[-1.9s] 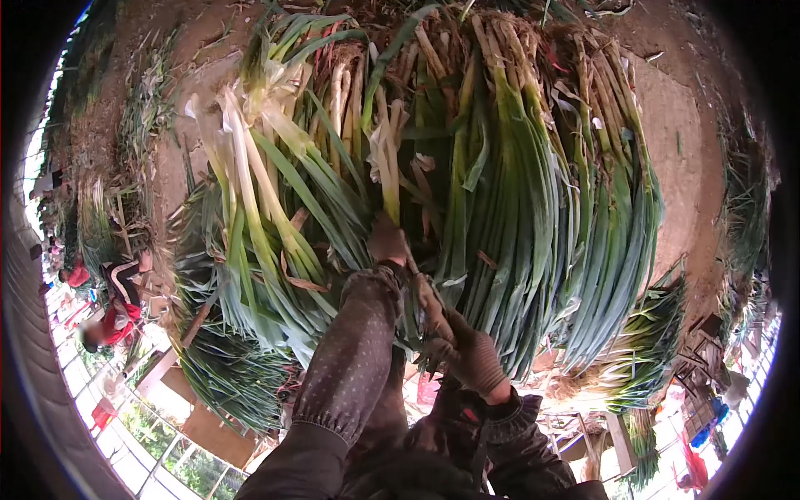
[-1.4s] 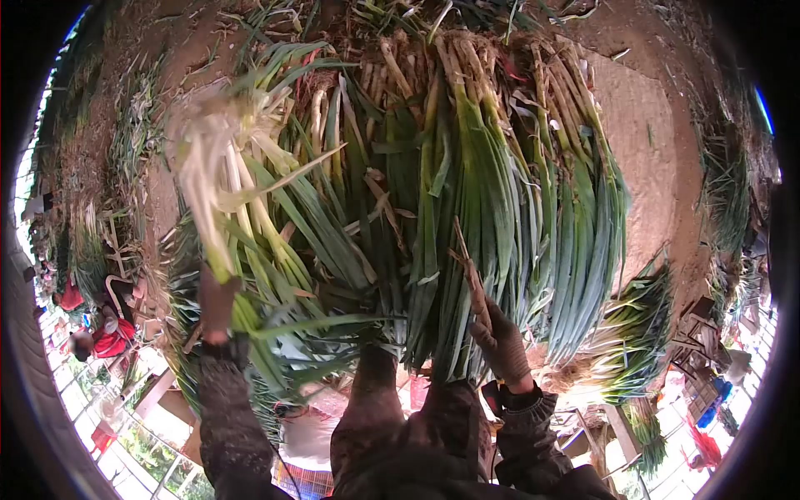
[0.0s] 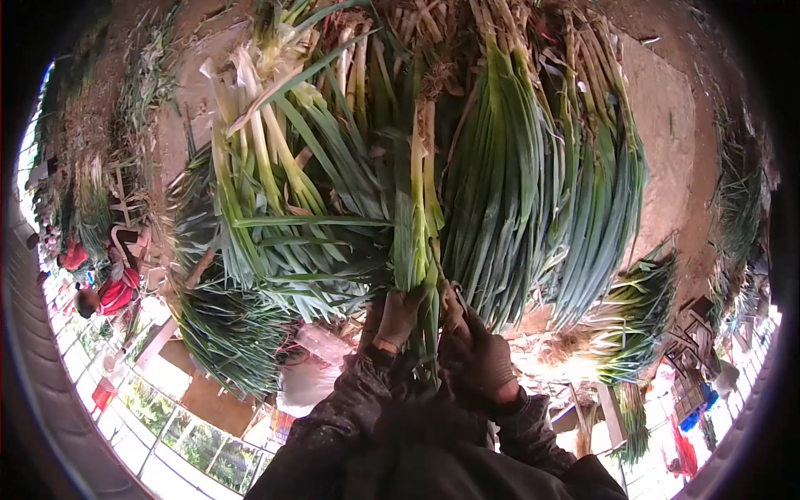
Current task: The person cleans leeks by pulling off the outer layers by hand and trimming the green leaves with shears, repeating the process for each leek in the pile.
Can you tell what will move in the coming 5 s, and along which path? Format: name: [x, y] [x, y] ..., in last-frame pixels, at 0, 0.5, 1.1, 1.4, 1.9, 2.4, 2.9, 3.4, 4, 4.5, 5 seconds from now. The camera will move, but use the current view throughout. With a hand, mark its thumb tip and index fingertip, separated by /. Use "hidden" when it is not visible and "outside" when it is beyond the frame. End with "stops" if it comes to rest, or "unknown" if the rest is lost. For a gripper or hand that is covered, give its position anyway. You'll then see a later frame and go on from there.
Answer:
shears: [450, 300] [438, 261] [431, 178] [431, 154] [432, 248] [433, 282] [418, 260] [395, 219] [388, 195] [380, 157] [372, 131]
bunch of leeks: [420, 219] [419, 227] [418, 225] [417, 225] [406, 233] [395, 242] [368, 237] [356, 227] stops
left hand: [425, 287]/[427, 286] [426, 285]/[428, 279] [429, 289]/[425, 290] [424, 285]/[410, 278] [411, 291]/[400, 271] [384, 289]/[383, 273] [349, 279]/[355, 264] [337, 263]/[350, 248] [337, 266]/[355, 253] [334, 261]/[354, 254] [339, 259]/[350, 252]
right hand: [449, 346]/[459, 310] [440, 300]/[448, 272] [421, 203]/[445, 184] [415, 171]/[439, 159] [433, 298]/[439, 267] [429, 324]/[449, 289] [426, 296]/[436, 259] [408, 252]/[417, 219] [399, 227]/[407, 196] [389, 187]/[395, 160] [385, 155]/[391, 133]

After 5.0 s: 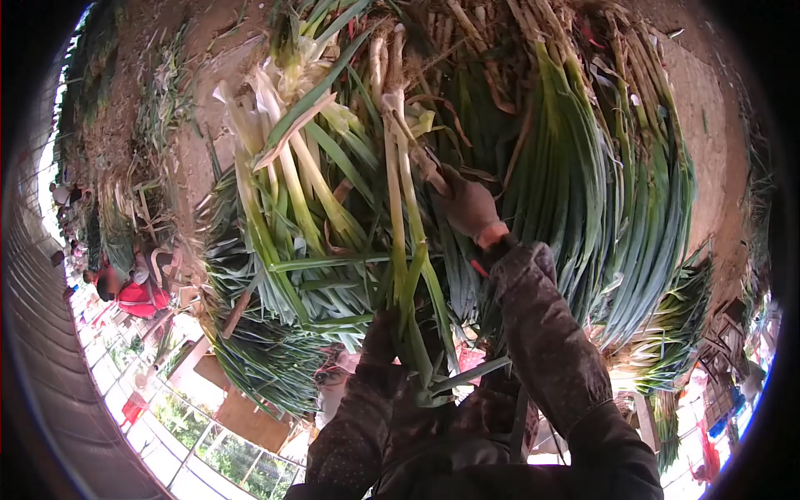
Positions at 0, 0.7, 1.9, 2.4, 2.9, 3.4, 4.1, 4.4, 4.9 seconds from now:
shears: [422, 162] [435, 189] [533, 225] [614, 278] [603, 291] [547, 270] [535, 193] [522, 143] [508, 95]
bunch of leeks: [408, 260] [409, 264] [318, 221] [375, 215] stops
bunch of leeks: hidden hidden [573, 149] [578, 137] [575, 165] [540, 215] [529, 218] [518, 208] [515, 199]
left hand: [391, 308]/[403, 297] [407, 334]/[398, 316] [308, 278]/[269, 269] [571, 168]/[541, 145] [525, 211]/[499, 167] [530, 287]/[510, 245] [528, 289]/[506, 243] [524, 288]/[501, 243] [521, 284]/[501, 240]
right hand: [440, 192]/[443, 164] [442, 224]/[453, 197] [530, 275]/[542, 238] [602, 323]/[614, 289] [595, 342]/[609, 305] [542, 318]/[568, 270] [529, 231]/[555, 195] [518, 180]/[542, 151] [500, 120]/[524, 99]

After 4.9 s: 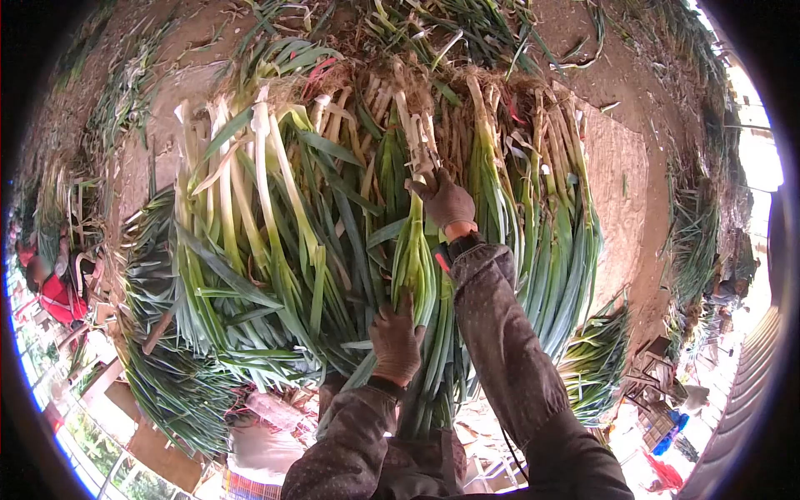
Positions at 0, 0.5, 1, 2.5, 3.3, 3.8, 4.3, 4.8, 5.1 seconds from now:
shears: [424, 162] [433, 284] [424, 241] [422, 313] [407, 324] [397, 276] [384, 217] [372, 177] [387, 242]
bunch of leeks: [415, 250] [416, 262] [413, 269] [359, 283] [359, 281] [352, 274] [358, 264] [354, 260] [350, 267]
left hand: [421, 327]/[403, 286] [411, 330]/[377, 286] [411, 331]/[382, 286] [334, 327]/[318, 302] [357, 288]/[360, 276] [356, 278]/[343, 271] [379, 280]/[362, 271] [365, 284]/[358, 273] [357, 291]/[351, 270]
right hand: [413, 183]/[438, 167] [431, 325]/[451, 294] [414, 269]/[437, 245] [435, 343]/[439, 308] [419, 357]/[423, 320] [404, 309]/[413, 276] [393, 249]/[399, 217] [378, 205]/[383, 180] [398, 274]/[400, 243]

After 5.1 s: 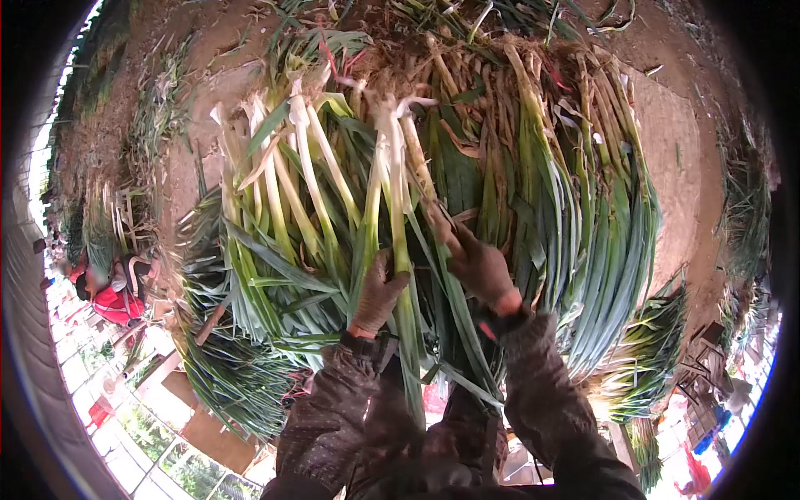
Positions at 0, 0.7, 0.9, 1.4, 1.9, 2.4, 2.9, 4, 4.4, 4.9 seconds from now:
shears: [438, 222] [464, 284] [462, 289] [471, 295] [537, 305] [516, 326] [491, 391] [475, 269] [474, 229] [442, 339]
bunch of leeks: [398, 250] [348, 274] [372, 271] [391, 249] [441, 297] [440, 304] [449, 313] [447, 312] [440, 322] [399, 316]
left hand: [408, 274]/[402, 253] [332, 315]/[325, 296] [384, 285]/[372, 264] [417, 250]/[384, 231] [475, 361]/[466, 318] [452, 365]/[444, 333] [472, 353]/[466, 347] [473, 355]/[468, 346] [451, 364]/[447, 352] [392, 378]/[390, 364]
right hand: [450, 255]/[450, 223] [479, 321]/[485, 286] [477, 325]/[481, 291] [479, 330]/[484, 298] [530, 345]/[540, 308] [512, 366]/[526, 329] [493, 422]/[508, 393] [478, 302]/[491, 273] [475, 269]/[484, 246] [444, 383]/[458, 344]

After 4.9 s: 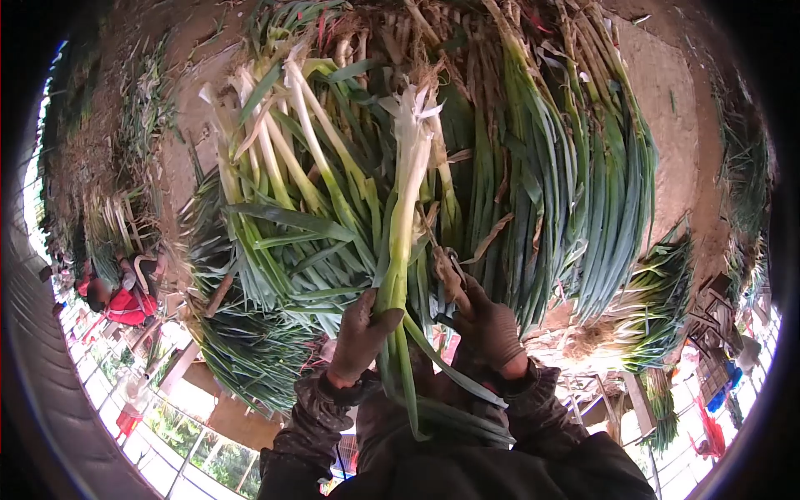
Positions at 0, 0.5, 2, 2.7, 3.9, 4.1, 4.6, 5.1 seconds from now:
shears: [446, 272] [411, 293] [452, 252] [446, 212] [446, 186] [457, 204] [528, 219] [523, 242]
bunch of leeks: [400, 250] [365, 263] [343, 268] [360, 256] [381, 247] [386, 247] [389, 237] [389, 237]
leek: hidden hidden hidden hidden hidden hidden [483, 148] [459, 174]
left hand: [400, 314]/[396, 301] [360, 320]/[354, 311] [333, 330]/[330, 319] [354, 317]/[351, 304] [373, 298]/[360, 285] [383, 264]/[368, 243] [501, 165]/[480, 153] [469, 195]/[462, 185]
right hand: [453, 318]/[462, 276] [422, 337]/[429, 292] [469, 281]/[473, 246] [460, 237]/[465, 201] [456, 227]/[464, 194] [470, 244]/[477, 214] [525, 256]/[533, 229] [523, 285]/[531, 247]

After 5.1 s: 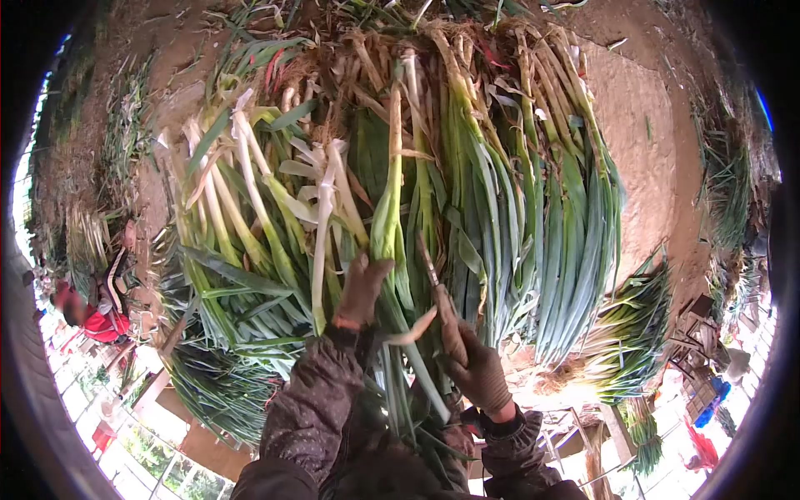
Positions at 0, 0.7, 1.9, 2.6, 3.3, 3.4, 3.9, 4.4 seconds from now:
shears: [444, 312] [420, 320] [384, 216] [370, 166] [378, 174] [385, 217] [411, 278] [410, 248]
leek: [382, 237] [382, 266] [380, 262] [375, 254] [368, 256] [365, 260] [320, 276] [358, 253]
left hand: [390, 261]/[388, 248] [387, 286]/[390, 284] [375, 281]/[385, 277] [386, 285]/[386, 283] [375, 295]/[372, 289] [372, 297]/[371, 292] [320, 300]/[318, 293] [386, 276]/[385, 261]
right hand: [441, 357]/[454, 317] [425, 354]/[436, 316] [391, 250]/[399, 215] [373, 187]/[383, 167] [386, 203]/[396, 180] [391, 248]/[401, 218] [423, 308]/[431, 276] [419, 272]/[427, 241]

